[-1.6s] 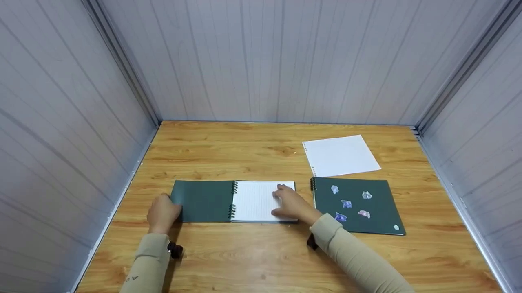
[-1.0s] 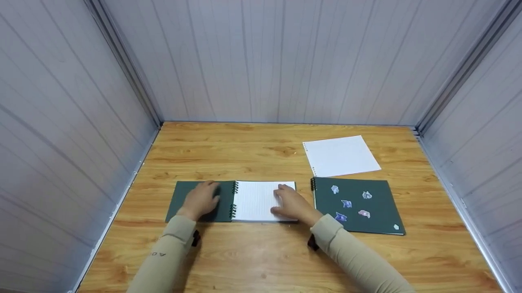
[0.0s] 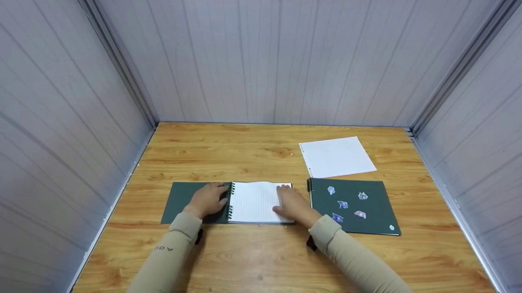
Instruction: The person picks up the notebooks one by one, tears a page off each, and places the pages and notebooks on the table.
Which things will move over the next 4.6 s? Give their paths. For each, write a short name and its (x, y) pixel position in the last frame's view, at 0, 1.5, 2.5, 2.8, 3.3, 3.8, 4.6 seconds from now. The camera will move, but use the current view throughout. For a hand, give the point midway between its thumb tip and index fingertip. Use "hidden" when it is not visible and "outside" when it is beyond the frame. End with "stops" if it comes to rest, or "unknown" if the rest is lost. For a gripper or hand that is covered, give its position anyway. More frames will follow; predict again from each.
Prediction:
right hand: (273, 196) (278, 199) (278, 210) (277, 210) (278, 213) (282, 218) (286, 222)

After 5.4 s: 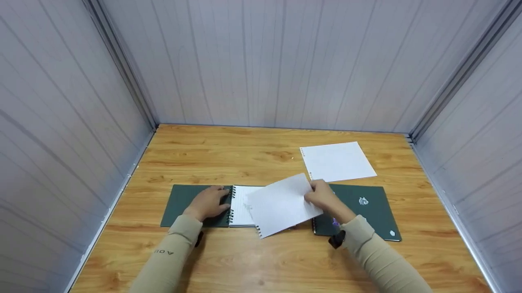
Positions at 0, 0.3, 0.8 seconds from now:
small white lined page: (283, 204) (283, 182) (275, 157)
right hand: (305, 196) (305, 176) (296, 158)

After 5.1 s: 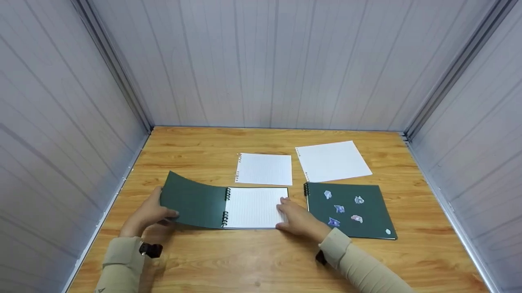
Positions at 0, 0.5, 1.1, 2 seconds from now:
small green spiral notebook: (226, 207) (228, 204) (243, 204) (257, 209)
left hand: (170, 199) (186, 187) (224, 193) (262, 213)
right hand: (273, 214) (273, 214) (274, 215) (282, 193)

